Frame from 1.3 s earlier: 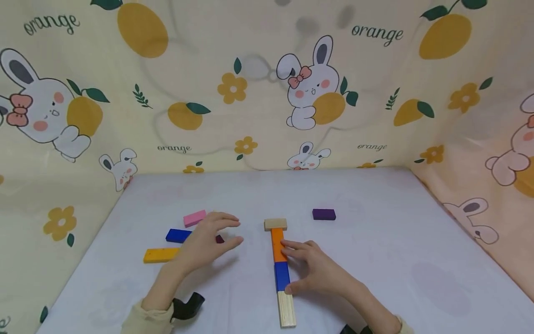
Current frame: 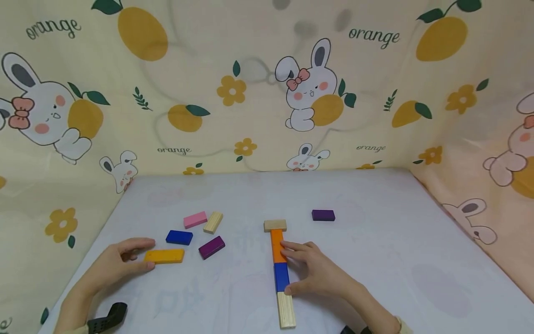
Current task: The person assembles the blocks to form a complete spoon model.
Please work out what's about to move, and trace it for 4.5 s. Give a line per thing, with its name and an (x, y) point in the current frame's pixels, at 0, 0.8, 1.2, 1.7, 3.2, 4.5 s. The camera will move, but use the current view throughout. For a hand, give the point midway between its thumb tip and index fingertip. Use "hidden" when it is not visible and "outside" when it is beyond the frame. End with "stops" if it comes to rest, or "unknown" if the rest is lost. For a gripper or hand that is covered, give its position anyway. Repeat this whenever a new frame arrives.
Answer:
long yellow block: (164, 256) (164, 255) (162, 248) (165, 236) (266, 205) (273, 215)
left hand: (163, 251) (162, 256) (160, 250) (162, 238) (264, 206) (269, 216)

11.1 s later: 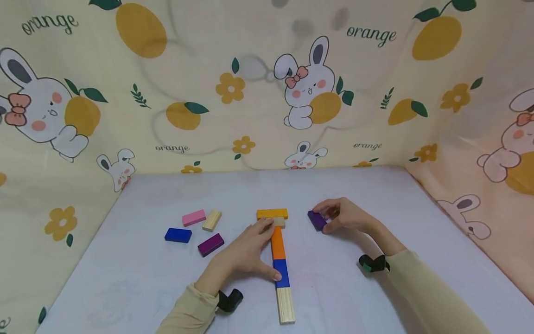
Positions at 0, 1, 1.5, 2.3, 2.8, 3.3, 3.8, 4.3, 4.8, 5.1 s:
dark purple block: (317, 220) (293, 199) (287, 200) stops
right hand: (322, 220) (298, 202) (293, 200) (290, 200) (296, 196) (294, 223) (285, 244) (285, 251) stops

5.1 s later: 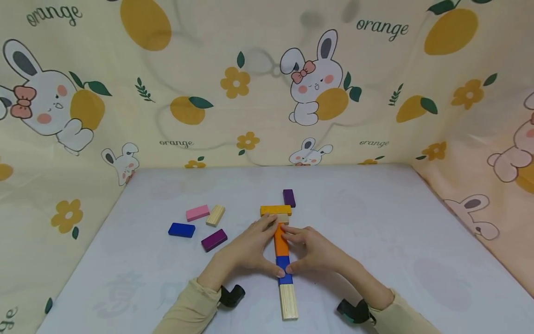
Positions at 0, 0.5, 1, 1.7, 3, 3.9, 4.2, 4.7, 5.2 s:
magenta-purple block: (214, 239) (214, 239) (214, 239) (215, 240) (219, 243) (238, 203) (243, 196) (255, 195) (259, 198)
left hand: (288, 245) (284, 243) (233, 237) (220, 241) (225, 242) (243, 204) (249, 196) (260, 195) (263, 198)

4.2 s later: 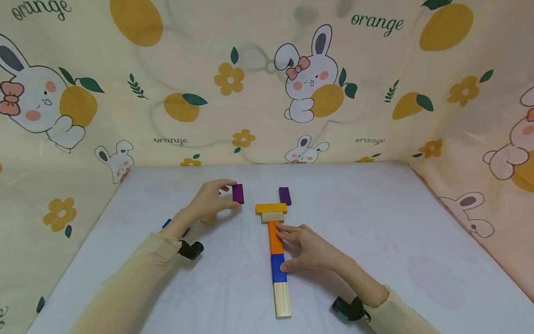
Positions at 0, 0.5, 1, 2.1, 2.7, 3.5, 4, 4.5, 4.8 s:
magenta-purple block: (238, 194) (250, 193) (254, 196) stops
short blue block: (169, 224) (169, 224) (169, 224) (169, 224) (169, 224) (177, 227) stops
left hand: (244, 194) (256, 193) (259, 197) (244, 193) (189, 214) (171, 220) (175, 225) stops

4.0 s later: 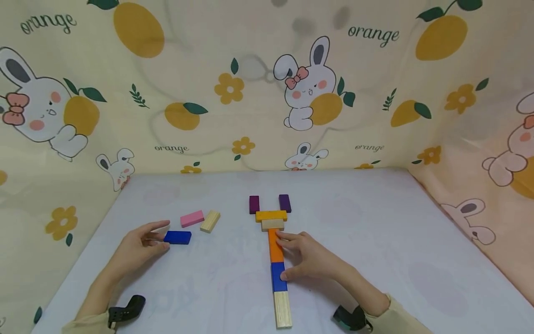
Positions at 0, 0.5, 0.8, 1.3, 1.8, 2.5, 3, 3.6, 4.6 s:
short blue block: (178, 238) (178, 238) (177, 238) (177, 239) (173, 236) (222, 206) (252, 197) (266, 202) (271, 205)
left hand: (175, 232) (176, 235) (176, 234) (177, 237) (173, 236) (220, 209) (252, 197) (267, 199) (270, 202)

